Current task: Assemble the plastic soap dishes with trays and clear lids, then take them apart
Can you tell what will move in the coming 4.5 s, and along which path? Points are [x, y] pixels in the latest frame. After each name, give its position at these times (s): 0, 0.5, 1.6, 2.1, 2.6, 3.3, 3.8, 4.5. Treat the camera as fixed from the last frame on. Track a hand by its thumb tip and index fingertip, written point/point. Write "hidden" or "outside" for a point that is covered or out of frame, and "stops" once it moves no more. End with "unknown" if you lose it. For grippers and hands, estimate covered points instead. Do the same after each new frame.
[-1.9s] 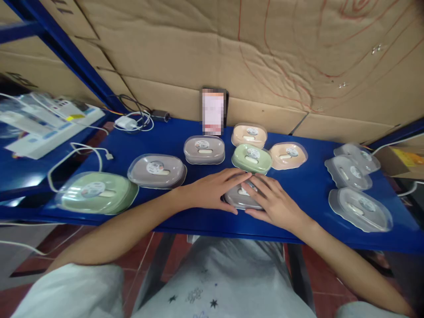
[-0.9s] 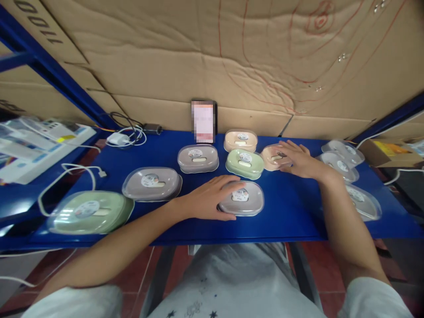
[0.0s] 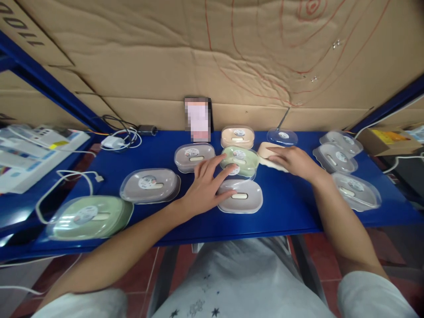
grey soap dish: [240, 196] [243, 196] [249, 192] stops
peach soap dish: [272, 152] [286, 139] stops
green soap dish: [242, 163] [242, 163] [249, 158] [251, 159] [248, 159] [256, 162] stops
clear lid: [242, 156] hidden [249, 152] [251, 153] [247, 153] [244, 146] [252, 158] [252, 158]
left hand: [235, 190]/[235, 168] [241, 215]/[245, 202] [241, 226]/[251, 207] [240, 225]/[251, 207] [240, 224]/[250, 206] stops
right hand: [270, 158]/[264, 150] [256, 165]/[244, 154] [253, 172]/[251, 147] [262, 160]/[259, 151] [254, 174]/[248, 165] [251, 125]/[245, 125] [244, 137]/[239, 128] [235, 140]/[232, 140]

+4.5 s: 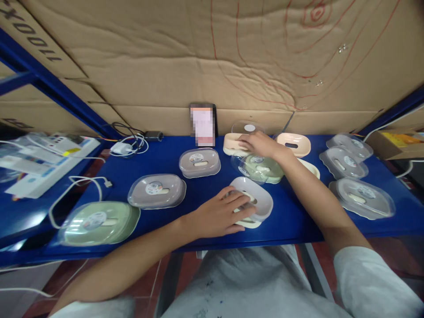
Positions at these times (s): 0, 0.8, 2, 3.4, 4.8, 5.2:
grey soap dish: [252, 196] [235, 182] [240, 179] [218, 181] stops
cream tray: [249, 223] hidden [215, 172] [201, 183] stops
peach soap dish: [237, 141] [249, 134] stops
grey soap dish: [362, 199] [362, 199] [354, 199] [255, 200] [247, 158] [247, 158]
clear lid: [365, 193] [365, 193] [356, 195] [259, 164] hidden hidden
cream tray: hidden hidden hidden [259, 220] [271, 138] [271, 138]
left hand: [244, 229]/[255, 211] [238, 204]/[247, 190] [230, 191]/[242, 183] [250, 221]/[252, 214] [241, 203]/[251, 194] [243, 205]/[247, 200]
right hand: [239, 145]/[237, 145] [265, 189]/[261, 161] [352, 209]/[359, 185] [259, 228]/[247, 209] [296, 144]/[293, 136] [338, 163]/[344, 154]

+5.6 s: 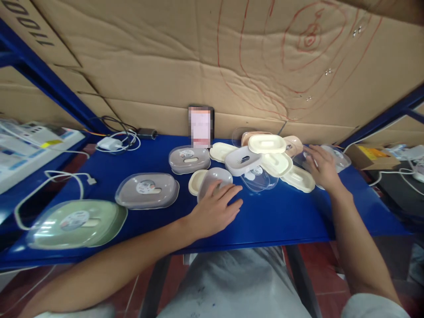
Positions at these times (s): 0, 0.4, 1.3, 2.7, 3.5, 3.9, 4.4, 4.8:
grey soap dish: [315, 166] [311, 162] [304, 181] stops
grey soap dish: [338, 158] [338, 158] [329, 155] [316, 153] [310, 147] [311, 147] [307, 141] [308, 135]
clear lid: [340, 156] [340, 156] [330, 153] [330, 153] [320, 148] [314, 145] [314, 138] [315, 132]
cream tray: hidden hidden hidden hidden hidden [306, 149] [302, 145] [302, 139]
right hand: [309, 156]/[304, 150] [312, 174]/[320, 160] [325, 154]/[338, 147] [323, 155]/[327, 147] [311, 156]/[314, 151] [318, 149]/[314, 152] [313, 146]/[315, 148] [310, 144]/[315, 147]

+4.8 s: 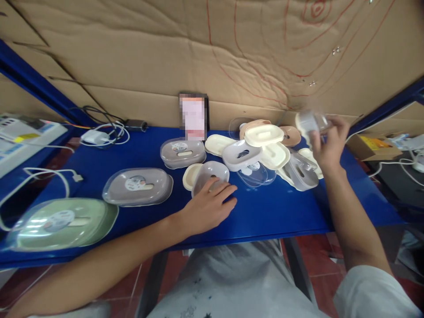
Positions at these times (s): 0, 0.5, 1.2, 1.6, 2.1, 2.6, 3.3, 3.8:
grey soap dish: [212, 175] [212, 175] [212, 175] [211, 180] [267, 128] stops
cream tray: [264, 135] [259, 132] [257, 145] stops
grey soap dish: [310, 125] [295, 131] [292, 137] [299, 136] [300, 136] [304, 140] stops
clear lid: [318, 121] [300, 124] hidden hidden hidden hidden hidden hidden
cream tray: [302, 129] [286, 136] [288, 144] stops
grey soap dish: [183, 153] [183, 153] [183, 153] [183, 153] [183, 153] [183, 153] [207, 144] [231, 135]
clear lid: [182, 147] [182, 147] [182, 147] [182, 147] [182, 147] [182, 147] [200, 140] [218, 133]
left hand: [231, 205]/[233, 203] [278, 163]/[290, 143] [210, 216]/[212, 199] [209, 204]/[210, 195] [258, 141]/[264, 131] [200, 213]/[208, 197] unknown
right hand: [311, 134]/[316, 138] [299, 138]/[305, 141] [300, 134]/[299, 122] [317, 127]/[305, 127] [308, 135]/[302, 125] [315, 134]/[314, 120] [239, 209]/[228, 202] [264, 111]/[272, 125]

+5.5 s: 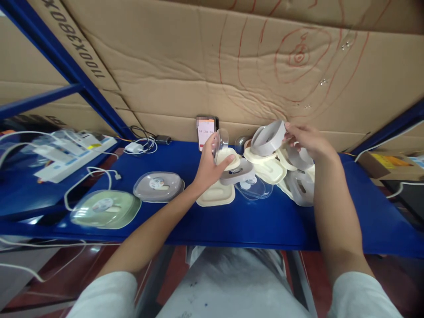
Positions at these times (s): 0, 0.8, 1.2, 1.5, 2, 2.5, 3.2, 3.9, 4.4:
cream tray: [217, 194] [217, 194] [217, 194] [217, 194] [217, 194] [235, 221] [230, 137] stops
grey soap dish: hidden [270, 190] [266, 222] [274, 247] [264, 139] stops
clear lid: [221, 143] [241, 143] [241, 143] [241, 143] [241, 143] [241, 143] hidden hidden hidden
grey soap dish: [158, 187] [158, 187] [158, 187] [168, 186] [192, 196] [197, 180] [220, 150] [218, 145] [210, 142]
clear lid: [156, 184] [156, 184] [156, 184] [166, 182] [190, 194] [192, 180] [212, 146] [207, 145] [201, 138]
cream tray: hidden hidden hidden hidden hidden hidden [230, 148] [230, 153] [248, 116]
left hand: [234, 157]/[218, 133] [234, 192]/[237, 173] [213, 219]/[224, 203] [170, 201]/[176, 186] [193, 209]/[195, 188] [200, 192]/[194, 168] [208, 145]/[221, 138] [217, 157]/[216, 135] [204, 141]/[205, 134]

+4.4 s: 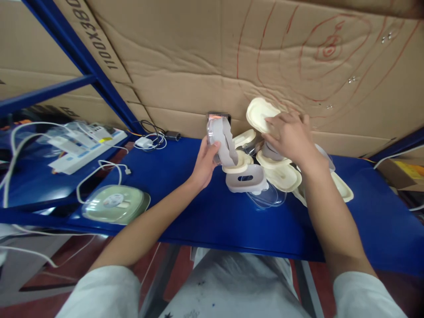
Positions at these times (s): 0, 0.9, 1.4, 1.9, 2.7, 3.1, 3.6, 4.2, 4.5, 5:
cream tray: [238, 163] [238, 163] [238, 163] [237, 164] [191, 158] stops
grey soap dish: [223, 141] [252, 133] [247, 135] [243, 136] stops
clear lid: [214, 137] [219, 140] [238, 134] [269, 143] [197, 181] stops
cream tray: [263, 116] [232, 163] stops
green soap dish: [116, 204] [116, 204] [116, 204] [116, 204] [139, 202] [187, 211] [205, 222] [190, 213] [185, 207] [199, 169]
clear lid: [113, 201] [113, 201] [113, 201] [113, 201] [136, 199] [184, 207] [206, 219] [200, 162] [198, 154] [198, 154]
cream tray: hidden hidden hidden hidden hidden hidden hidden hidden [186, 222] [190, 206]
left hand: [218, 140]/[218, 132] [232, 153]/[214, 129] [233, 159]/[222, 129] [234, 162]/[232, 147] [153, 211]/[145, 189] [192, 231]/[193, 201] [203, 240]/[204, 205] [190, 228]/[192, 211] [191, 222]/[186, 201] [183, 223]/[187, 212]
right hand: [263, 135]/[264, 123] [261, 134]/[253, 127] [248, 130]/[248, 135] [284, 124]/[288, 121] [240, 214]/[232, 200] [229, 238]/[217, 218] [214, 252]/[209, 219] [208, 179]/[206, 165] [191, 231]/[181, 212] [206, 184]/[199, 173]

